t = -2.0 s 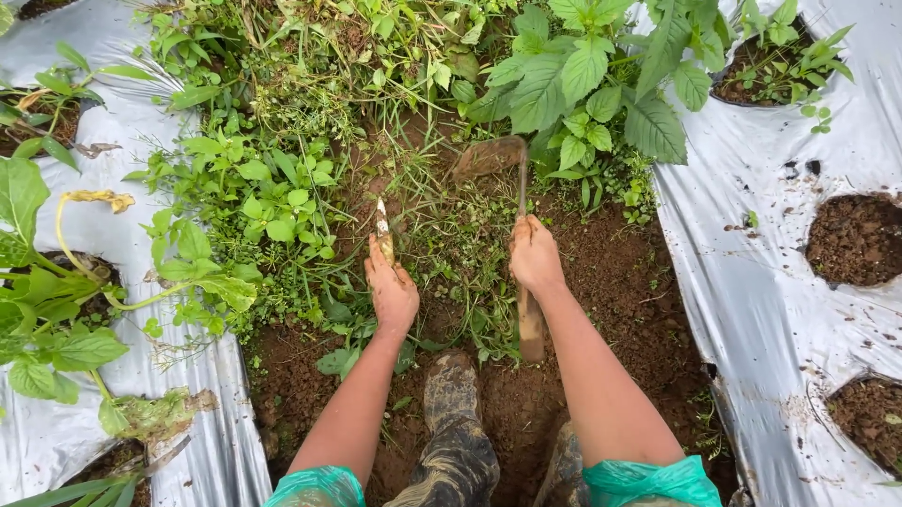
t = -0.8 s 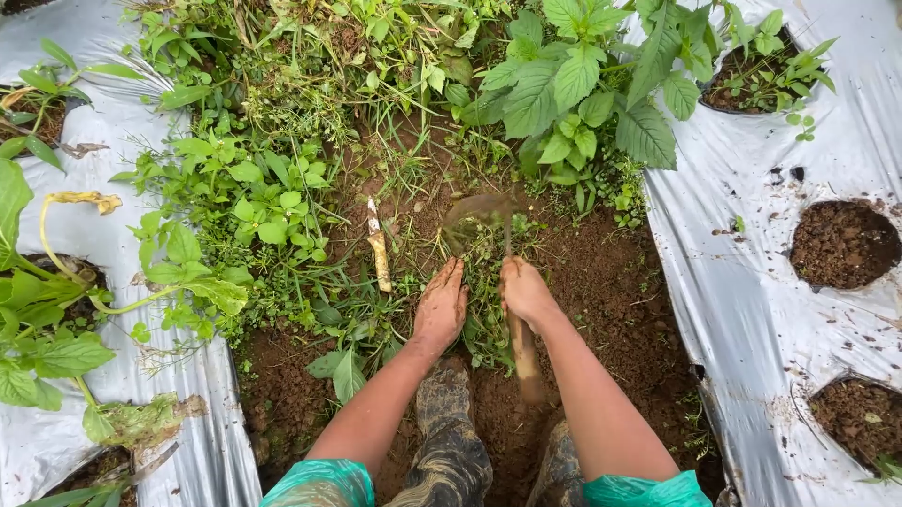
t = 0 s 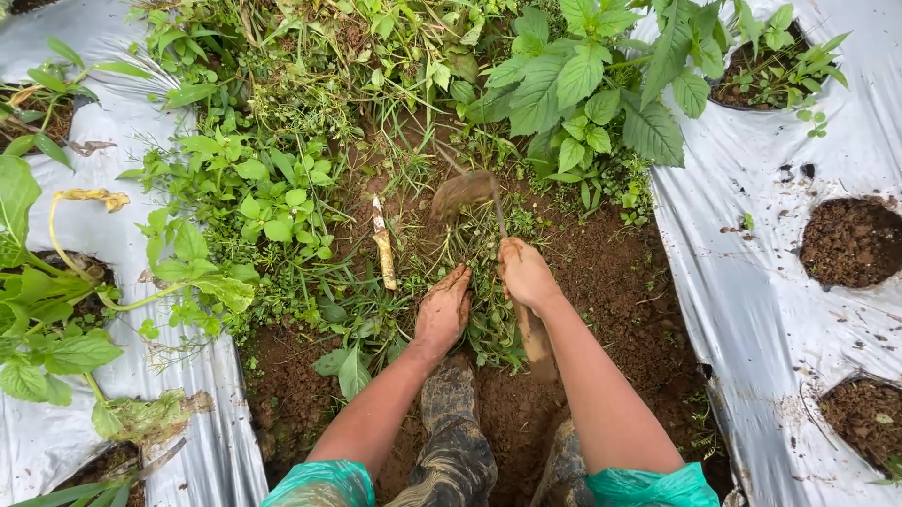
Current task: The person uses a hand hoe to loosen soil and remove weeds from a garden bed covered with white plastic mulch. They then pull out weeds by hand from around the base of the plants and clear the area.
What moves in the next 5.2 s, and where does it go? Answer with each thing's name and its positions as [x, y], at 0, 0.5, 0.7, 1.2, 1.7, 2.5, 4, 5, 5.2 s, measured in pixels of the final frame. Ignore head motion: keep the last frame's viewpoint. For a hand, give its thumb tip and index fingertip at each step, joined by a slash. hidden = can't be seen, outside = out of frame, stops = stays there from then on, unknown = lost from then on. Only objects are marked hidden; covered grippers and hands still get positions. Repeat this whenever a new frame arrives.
hand hoe with wooden handle: [510, 265] [499, 290] [548, 259] [576, 273] [538, 302] [535, 313] [557, 306] [573, 313] [581, 310]
bunch of uprooted weeds: [488, 303] [488, 303] [488, 303] [488, 303] [488, 303] [488, 303] [500, 316] [487, 295] [481, 287]
left hand: [469, 295]/[470, 273] [467, 297]/[470, 274] [466, 296]/[470, 273] [477, 284]/[468, 262] [494, 290]/[474, 252] [510, 306]/[478, 252] [505, 305]/[496, 270] [461, 265]/[453, 230] [444, 271]/[432, 233]
right hand: [509, 245]/[497, 263] [499, 275]/[489, 293] [553, 248]/[535, 258] [585, 261]/[565, 270] [539, 285]/[522, 301] [538, 303]/[520, 315] [557, 301]/[538, 308] [576, 304]/[559, 314] [585, 308]/[563, 318]

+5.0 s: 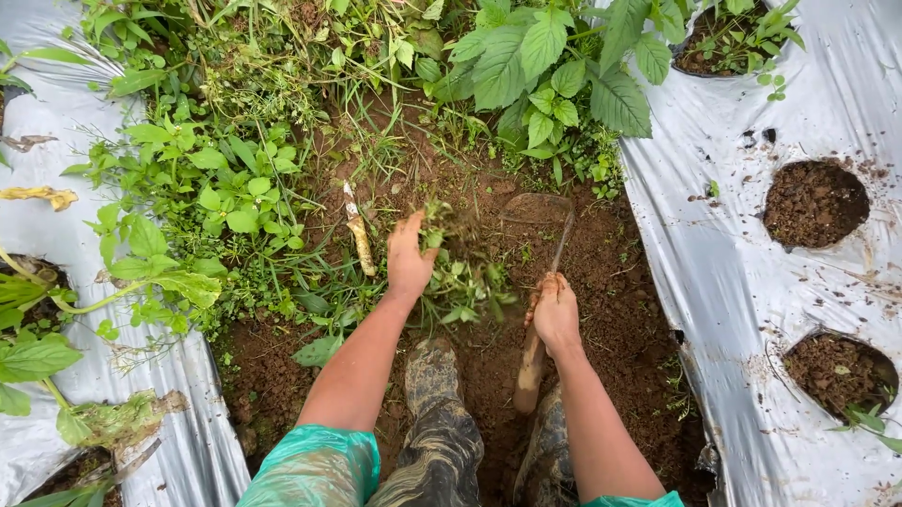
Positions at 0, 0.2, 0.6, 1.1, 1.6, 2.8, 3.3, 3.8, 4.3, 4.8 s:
hand hoe with wooden handle: [550, 289] [557, 285] [488, 321] [482, 331] [499, 242] [438, 262] [506, 252] [511, 254] [444, 237] [512, 261]
bunch of uprooted weeds: [458, 275] [452, 267] [463, 279] [464, 286] [457, 296] [459, 308] [461, 296] [468, 288] [467, 304] [471, 290]
left hand: [436, 246]/[426, 212] [420, 254]/[404, 216] [438, 260]/[417, 233] [441, 256]/[417, 229] [449, 309]/[457, 264] [446, 316]/[454, 285] [448, 317]/[468, 274] [463, 314]/[458, 260] [452, 316]/[480, 289] [441, 314]/[474, 266]
right hand: [552, 279]/[536, 290] [561, 282]/[540, 294] [494, 308]/[480, 315] [484, 313]/[469, 328] [499, 227]/[485, 248] [441, 266]/[444, 277] [510, 259]/[514, 273] [524, 254]/[525, 261] [449, 240]/[447, 248] [519, 264]/[522, 276]

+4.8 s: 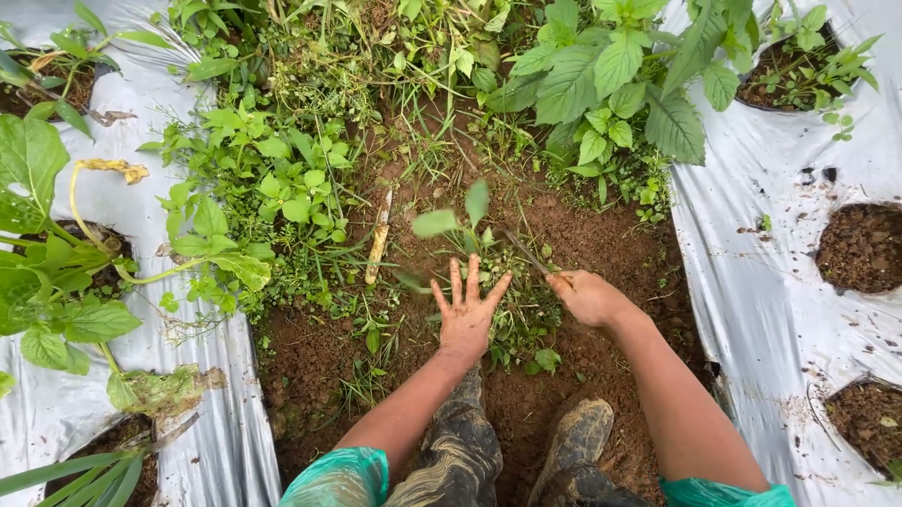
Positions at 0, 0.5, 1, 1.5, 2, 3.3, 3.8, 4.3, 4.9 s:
hand hoe with wooden handle: [547, 273] [556, 260] [583, 264] [587, 286] [577, 312] [523, 361] [516, 357] [564, 271] [540, 116]
bunch of uprooted weeds: [507, 299] [515, 279] [517, 284] [512, 277] [512, 275] [499, 281] [472, 254] [487, 155] [432, 17]
left hand: [469, 319]/[507, 275] [511, 315]/[509, 259] [497, 356]/[514, 273] [496, 322]/[503, 256] [487, 316]/[496, 256] [473, 319]/[491, 261] [448, 288]/[460, 238] [464, 209]/[464, 137] [425, 83]/[410, 13]
right hand: [554, 277]/[554, 290] [555, 250]/[543, 267] [584, 250]/[564, 265] [594, 275]/[569, 290] [581, 298]/[560, 312] [529, 335]/[514, 349] [522, 313]/[510, 331] [563, 217]/[547, 240] [521, 60]/[517, 86]

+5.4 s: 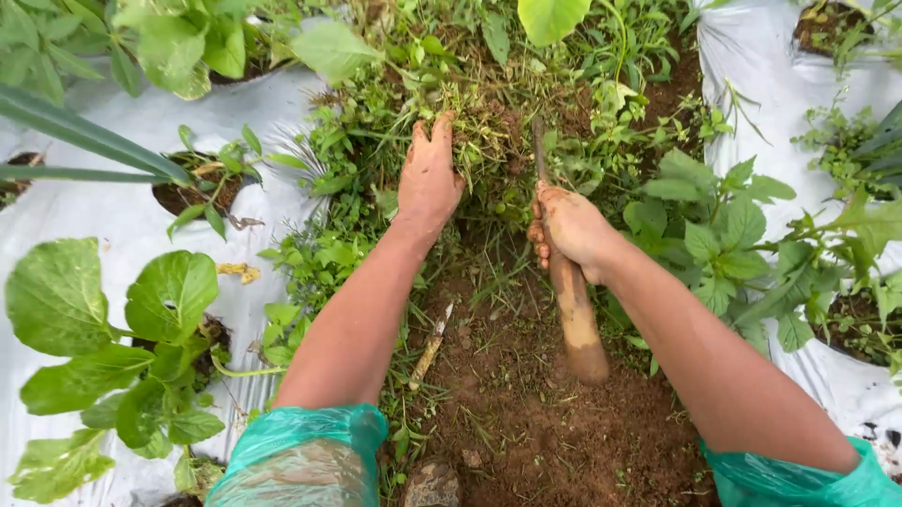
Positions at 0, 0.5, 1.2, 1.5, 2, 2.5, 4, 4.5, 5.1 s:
hand hoe with wooden handle: [555, 232] [521, 188] [481, 71] [471, 30] [490, 46] [504, 47] [485, 67] [500, 63] [486, 78]
bunch of uprooted weeds: [472, 124] [435, 72] outside outside [426, 18] [430, 11] [426, 14] [440, 27] [424, 10]
left hand: [453, 180]/[447, 115] [420, 136]/[404, 70] [405, 27]/outside [400, 9]/outside [438, 55]/[414, 2] [412, 14]/outside [443, 38]/[440, 27] [428, 46]/[420, 39] [465, 4]/outside
right hand: [543, 187]/[538, 213] [507, 130]/[502, 166] [464, 15]/[455, 49] outside/[456, 19] [480, 41]/[478, 56] [492, 41]/[489, 60] [477, 61]/[470, 80] [491, 53]/[488, 72] [484, 70]/[478, 90]

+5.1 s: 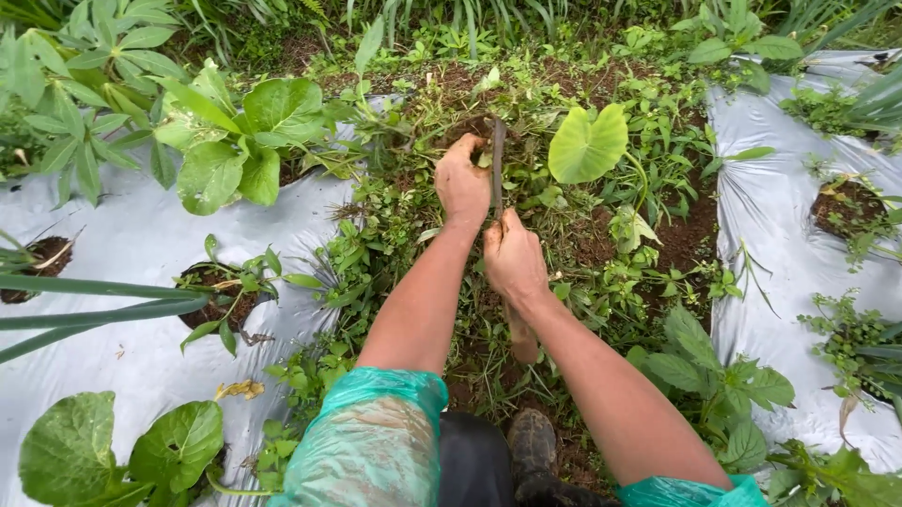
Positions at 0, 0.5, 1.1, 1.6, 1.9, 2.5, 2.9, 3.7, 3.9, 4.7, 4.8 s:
hand hoe with wooden handle: [500, 232] [508, 211] [518, 221] [563, 254] [607, 287] [618, 352] [601, 394] [514, 434] [496, 442] [502, 466] [502, 466]
bunch of uprooted weeds: [451, 127] [478, 163] stops
left hand: [489, 153]/[489, 148] [477, 208]/[465, 180] [456, 266]/[440, 243] [511, 319]/[505, 294] [584, 361]/[577, 336] [565, 403]/[568, 397] [529, 442]/[532, 458] outside/[423, 502] outside [426, 492]/[443, 479] [435, 474]/[452, 465]
right hand: [500, 228]/[491, 239] [484, 214]/[487, 223] [479, 226]/[482, 239] [505, 261]/[510, 281] [556, 297]/[561, 312] [603, 370]/[584, 376] [602, 428]/[589, 432] [515, 479]/[515, 495] [502, 471]/[506, 462] [428, 494]/[438, 459] [413, 485]/[426, 470]

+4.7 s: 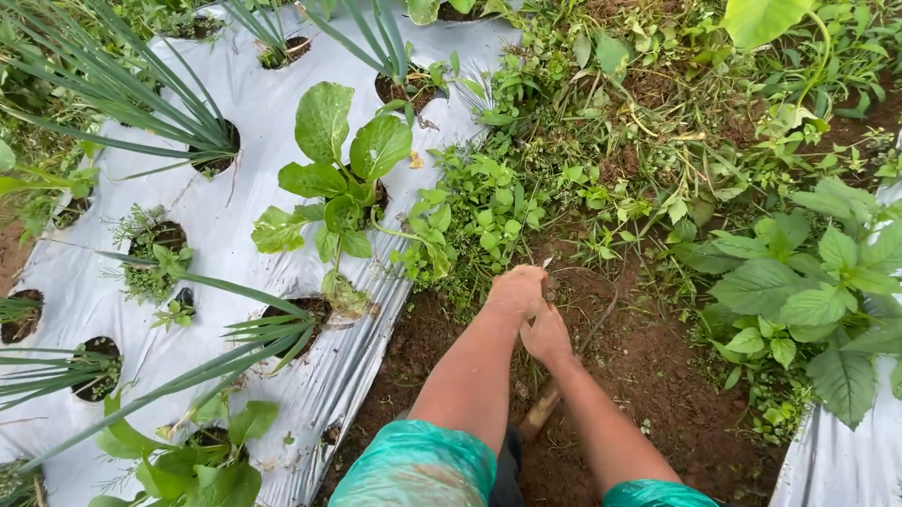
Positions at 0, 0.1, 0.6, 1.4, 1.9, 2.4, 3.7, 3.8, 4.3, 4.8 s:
small knife with pale handle: [545, 265] [545, 265] [535, 278] [519, 298] [550, 318] [544, 306] [139, 233] [64, 249] [5, 327] [155, 290]
left hand: [531, 295]/[546, 294] [542, 285]/[556, 287] [548, 277]/[559, 284] [476, 263]/[483, 264] [537, 294]/[545, 293] [532, 275]/[534, 289] [71, 293]/[94, 288] [3, 301]/[29, 296] [62, 330]/[77, 322] [148, 334]/[148, 315]
right hand: [524, 318]/[536, 300] [508, 318]/[519, 316] [494, 315]/[498, 315] [522, 329]/[532, 314] [537, 321]/[542, 322] [516, 316]/[537, 308] [96, 311]/[108, 315] [22, 341]/[38, 337] outside [126, 311]/[142, 312]

